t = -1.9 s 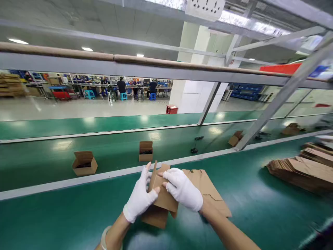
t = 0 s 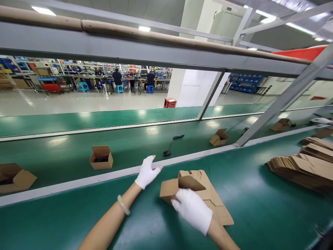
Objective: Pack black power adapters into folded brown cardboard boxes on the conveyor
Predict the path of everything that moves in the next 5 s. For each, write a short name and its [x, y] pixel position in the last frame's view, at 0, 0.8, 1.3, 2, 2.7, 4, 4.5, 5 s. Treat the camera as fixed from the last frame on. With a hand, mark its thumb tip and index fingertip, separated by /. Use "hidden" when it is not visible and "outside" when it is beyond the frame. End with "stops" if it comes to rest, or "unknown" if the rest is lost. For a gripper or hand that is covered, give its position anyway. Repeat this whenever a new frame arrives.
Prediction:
brown cardboard box: [176, 190] [176, 196] [176, 196] [176, 196] [177, 195] [171, 193] [169, 199] [106, 158]
black power adapter with cord: [167, 153] [140, 145] [101, 178] [172, 209] hidden [164, 194] [165, 201] [106, 160]
left hand: [160, 165]/[156, 156] [138, 142]/[140, 139] [89, 172]/[106, 161] [158, 192]/[156, 170] [167, 199]/[168, 184] [160, 194]/[161, 181] [156, 189]/[157, 180] [99, 155]/[100, 153]
right hand: [172, 196]/[172, 201] [161, 197]/[157, 195] [122, 221]/[117, 219] [177, 187]/[174, 188] [172, 206]/[170, 201] [166, 200]/[165, 200] [170, 201]/[165, 201] [200, 171]/[204, 176]

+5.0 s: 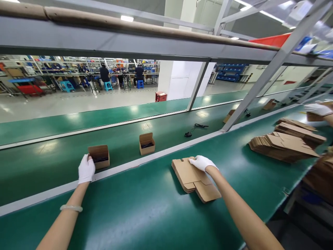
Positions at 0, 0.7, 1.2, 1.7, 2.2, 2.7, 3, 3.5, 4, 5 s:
brown cardboard box: [99, 158] outside outside outside outside outside outside outside outside hidden
black power adapter with cord: [99, 159] outside outside outside outside outside outside hidden hidden hidden
brown cardboard box: [195, 177] [169, 182] [146, 181] [152, 194] [155, 194] [157, 200] [145, 180] [165, 173] [164, 175] [160, 185]
black power adapter with cord: [188, 135] [188, 135] [188, 135] [188, 135] [188, 135] [188, 135] [188, 135] [188, 135] [123, 145] [118, 207]
left hand: [92, 156]/[93, 153] [180, 214]/[164, 168] [146, 180]/[143, 162] [151, 193]/[146, 167] [153, 199]/[146, 192] [156, 209]/[152, 192] [143, 185]/[135, 166] [140, 155]/[134, 147] [135, 144]/[133, 142] [137, 170]/[139, 163]
right hand: [191, 158]/[195, 162] [175, 152]/[170, 147] [154, 166]/[152, 160] [146, 179]/[151, 180] [156, 177]/[145, 168] [154, 186]/[150, 184] [158, 168]/[155, 171] [171, 179]/[168, 183] [162, 179]/[160, 182] [146, 176]/[140, 167]

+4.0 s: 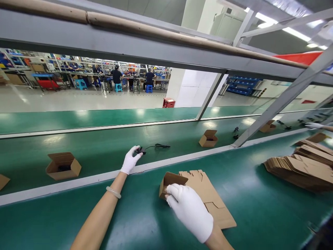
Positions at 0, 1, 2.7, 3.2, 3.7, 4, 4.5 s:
brown cardboard box: [172, 187] [170, 198] [176, 186] [128, 161] [33, 181] stops
black power adapter with cord: [139, 151] [151, 221] hidden [129, 163] [110, 166] [94, 169] [94, 169]
brown cardboard box: [208, 196] [208, 196] [208, 196] [206, 196] [195, 191] [179, 200] [157, 213]
left hand: [142, 149]/[140, 146] [147, 178]/[148, 170] [164, 190]/[165, 178] [119, 156]/[120, 154] [120, 164]/[114, 152] [189, 233]/[166, 175] [153, 194]/[150, 174]
right hand: [169, 190]/[167, 193] [156, 186]/[149, 175] unknown

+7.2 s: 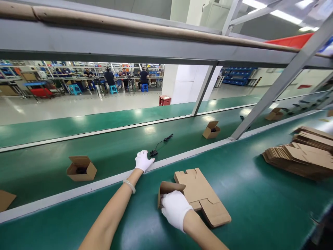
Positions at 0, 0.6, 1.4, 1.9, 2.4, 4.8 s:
brown cardboard box: [169, 195] [172, 200] [172, 200] [172, 200] [176, 210] [12, 201]
black power adapter with cord: [153, 153] [131, 145] outside [170, 226] [171, 216] [2, 209]
left hand: [154, 157]/[149, 151] [127, 142]/[132, 138] [135, 193]/[138, 182] [158, 193]/[154, 174] unknown
right hand: [164, 207]/[162, 203] [147, 197]/[145, 182] [147, 200]/[141, 186] [177, 189]/[172, 190] [171, 201]/[170, 197] unknown

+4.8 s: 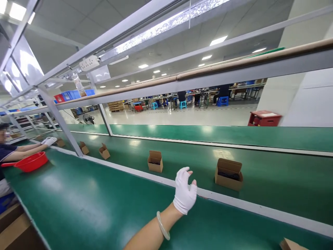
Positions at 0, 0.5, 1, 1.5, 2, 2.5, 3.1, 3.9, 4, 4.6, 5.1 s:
brown cardboard box: [294, 245] [294, 245] [294, 245] outside [249, 235] [236, 246] [237, 240] outside outside [272, 226] [263, 234]
black power adapter with cord: outside outside outside outside outside outside outside outside outside outside [212, 175]
left hand: [195, 181]/[195, 172] [197, 180]/[197, 173] [182, 172]/[182, 166] [200, 189]/[197, 174] [244, 249]/[228, 205] [232, 239]/[224, 208] outside/[222, 236] outside outside [226, 206]/[216, 183] [216, 183]/[211, 178]

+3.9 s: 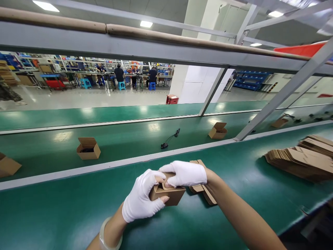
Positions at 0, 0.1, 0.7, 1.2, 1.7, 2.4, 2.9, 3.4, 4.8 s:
brown cardboard box: [169, 190] [169, 189] [177, 156] [173, 163] [177, 166] [177, 166] [177, 166] [179, 168] [107, 144]
black power adapter with cord: [164, 146] [164, 146] [164, 146] [147, 144] [143, 129] [152, 169] [179, 155] [172, 164] hidden
left hand: [167, 196]/[164, 183] [167, 195]/[166, 182] [156, 159]/[151, 146] [150, 147]/[147, 145] [128, 130]/[134, 130] [144, 163]/[145, 160] [164, 162]/[159, 151] [169, 170]/[172, 161] [115, 147]/[111, 143]
right hand: [165, 183]/[161, 182] [165, 181]/[162, 181] [174, 164]/[169, 162] [168, 173]/[167, 172] [131, 198]/[131, 172] [153, 168]/[149, 160] [180, 155]/[177, 154] [166, 172]/[168, 170] [194, 151]/[194, 155]

